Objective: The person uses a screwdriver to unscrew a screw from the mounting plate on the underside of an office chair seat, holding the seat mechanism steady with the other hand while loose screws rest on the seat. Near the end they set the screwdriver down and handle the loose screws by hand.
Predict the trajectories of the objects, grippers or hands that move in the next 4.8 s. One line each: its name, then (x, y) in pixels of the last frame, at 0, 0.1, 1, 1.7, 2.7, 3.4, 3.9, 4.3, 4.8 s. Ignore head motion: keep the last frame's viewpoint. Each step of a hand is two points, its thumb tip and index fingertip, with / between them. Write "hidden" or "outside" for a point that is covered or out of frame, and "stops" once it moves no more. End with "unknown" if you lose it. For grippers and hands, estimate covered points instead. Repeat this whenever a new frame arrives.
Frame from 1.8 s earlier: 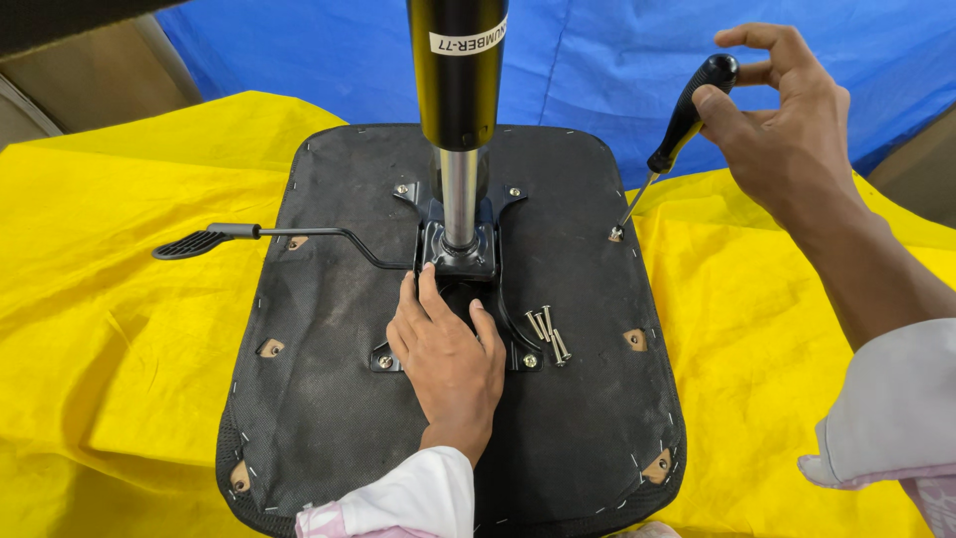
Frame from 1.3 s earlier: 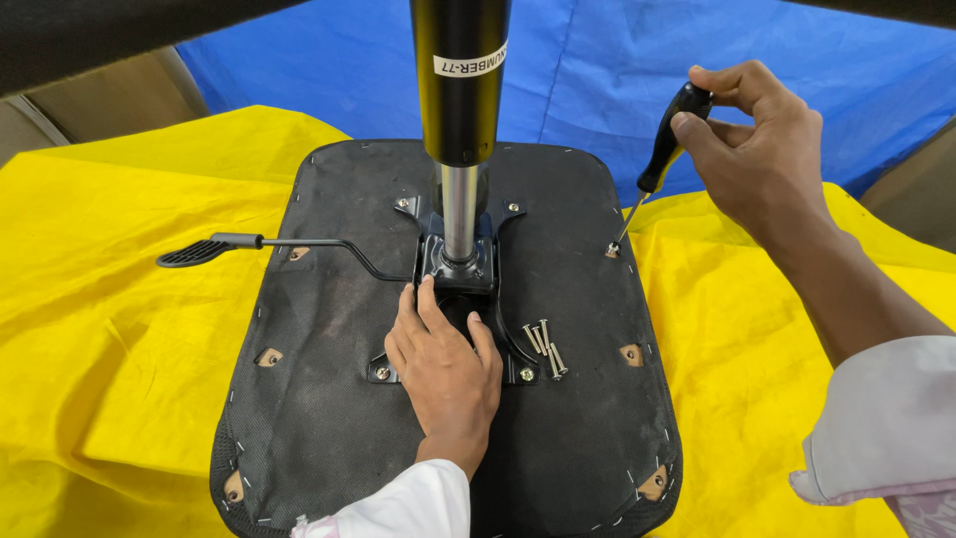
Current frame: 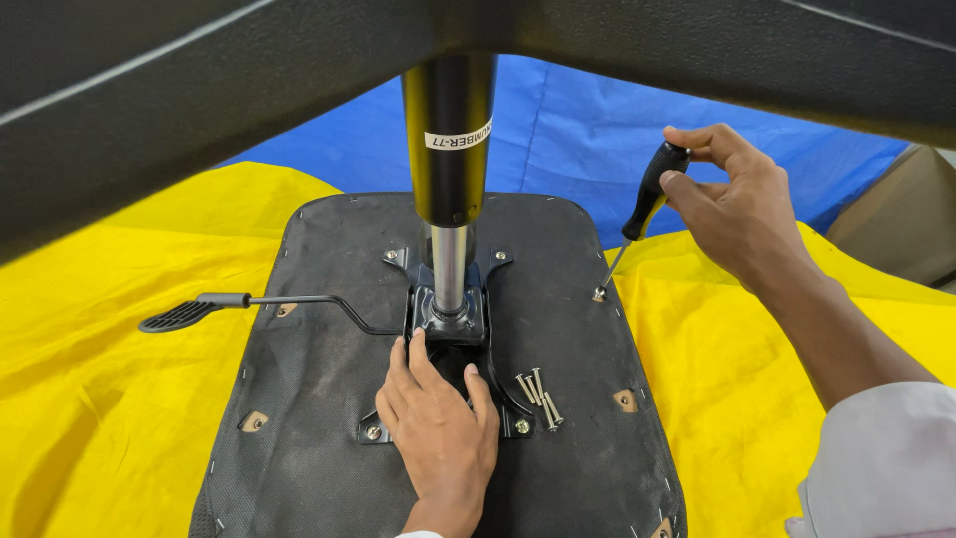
right hand: (669, 179)/(670, 139) (661, 180)/(664, 143) (657, 182)/(660, 145) (662, 187)/(666, 152) (649, 178)/(657, 149) (659, 190)/(656, 153) (664, 189)/(659, 147) (646, 178)/(658, 140) (638, 185)/(648, 145)

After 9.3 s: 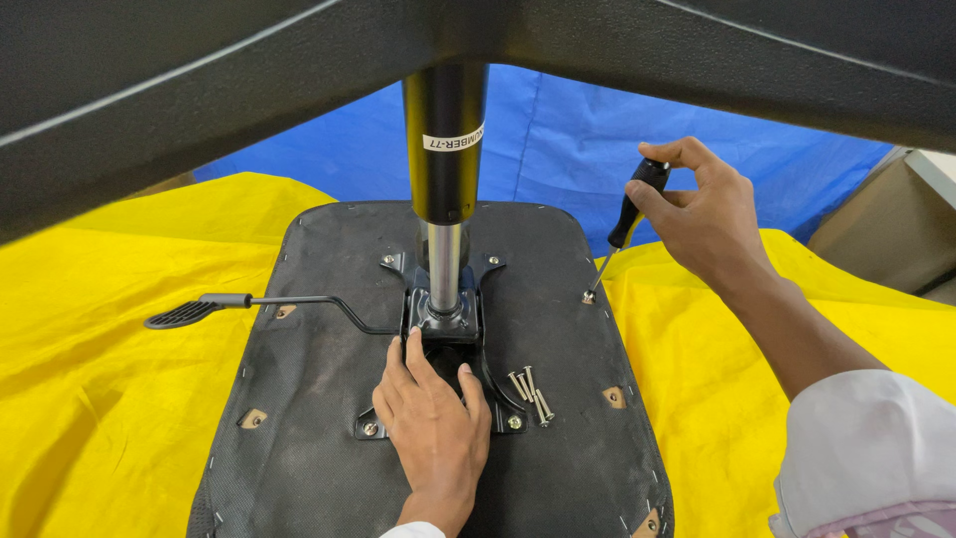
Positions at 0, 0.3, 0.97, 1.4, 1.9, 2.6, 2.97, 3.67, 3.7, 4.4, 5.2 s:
right hand: (635, 189)/(646, 154) (632, 188)/(632, 155) (634, 188)/(635, 149) (629, 187)/(638, 152) (632, 187)/(631, 149) (619, 189)/(627, 158) (639, 187)/(637, 144) (632, 181)/(641, 146) (633, 184)/(643, 150) (623, 187)/(627, 153) (645, 197)/(641, 158)

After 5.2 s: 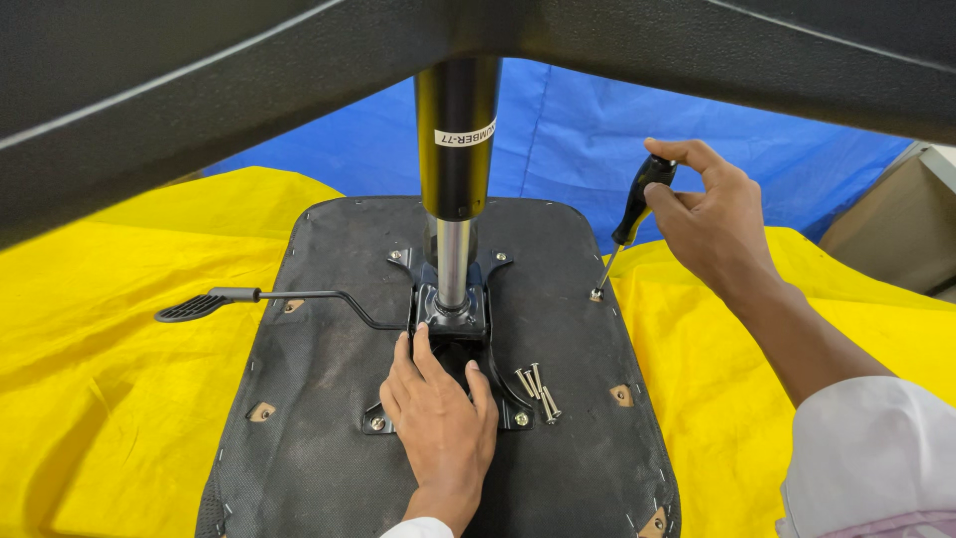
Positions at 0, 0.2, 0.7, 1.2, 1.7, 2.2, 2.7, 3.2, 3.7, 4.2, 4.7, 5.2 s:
right hand: (655, 196)/(652, 156) (647, 190)/(651, 151) (653, 189)/(660, 150) (648, 185)/(649, 148) (638, 186)/(651, 157) (657, 187)/(653, 149) (634, 175)/(643, 143) (648, 189)/(645, 157) (647, 188)/(640, 155) (632, 187)/(634, 158) (646, 185)/(661, 161) (658, 178)/(663, 147)

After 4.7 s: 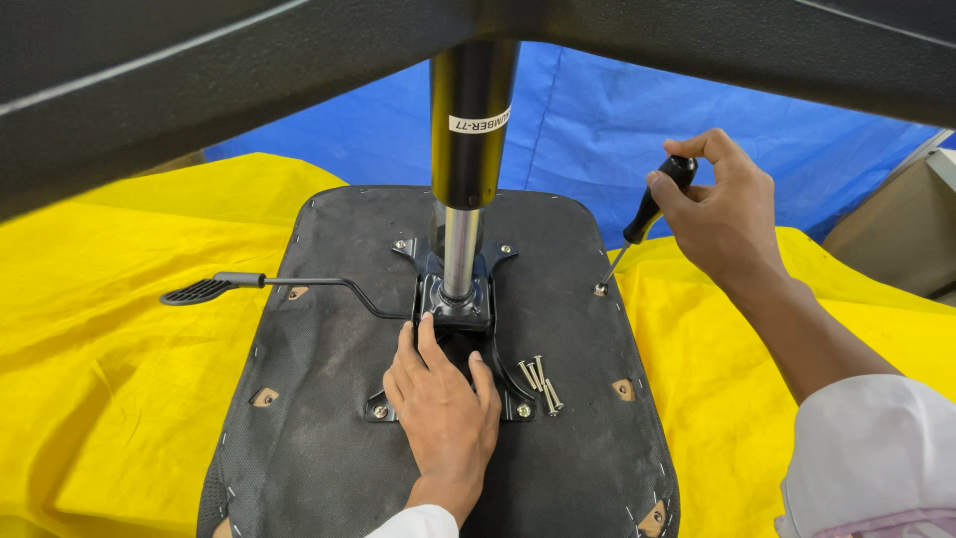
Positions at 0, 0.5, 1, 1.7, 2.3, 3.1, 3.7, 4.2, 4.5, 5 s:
right hand: (656, 181)/(672, 157) (668, 175)/(675, 144) (662, 182)/(663, 149) (657, 176)/(656, 140) (650, 173)/(651, 135) (639, 181)/(652, 146) (645, 176)/(655, 144) (638, 170)/(657, 150) (643, 184)/(641, 134) (653, 181)/(649, 141)

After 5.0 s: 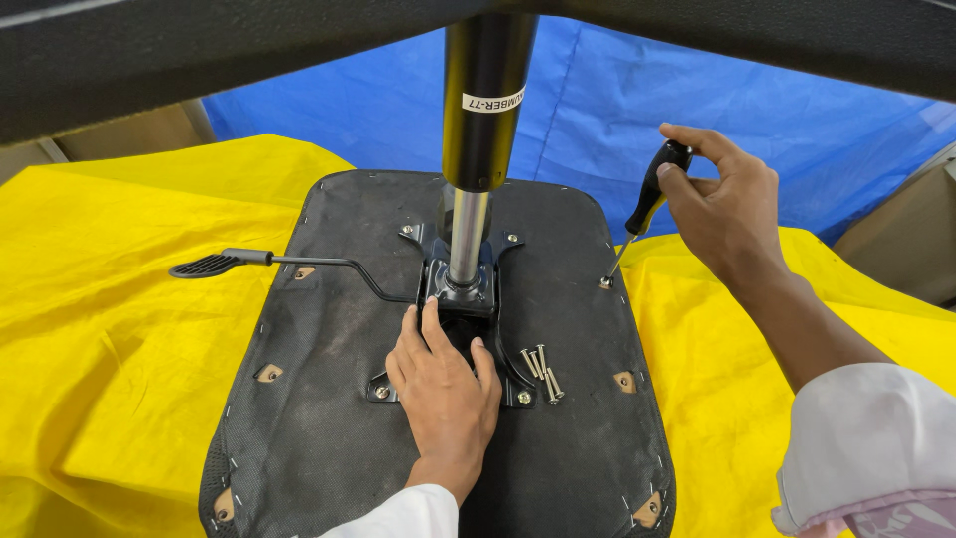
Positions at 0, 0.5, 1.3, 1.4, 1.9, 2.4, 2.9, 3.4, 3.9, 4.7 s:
right hand: (668, 171)/(666, 131) (652, 166)/(667, 142) (666, 169)/(675, 140) (681, 173)/(685, 142) (664, 172)/(686, 145) (663, 175)/(681, 148) (663, 174)/(677, 144) (667, 172)/(685, 147) (670, 168)/(680, 139) (665, 170)/(680, 148)

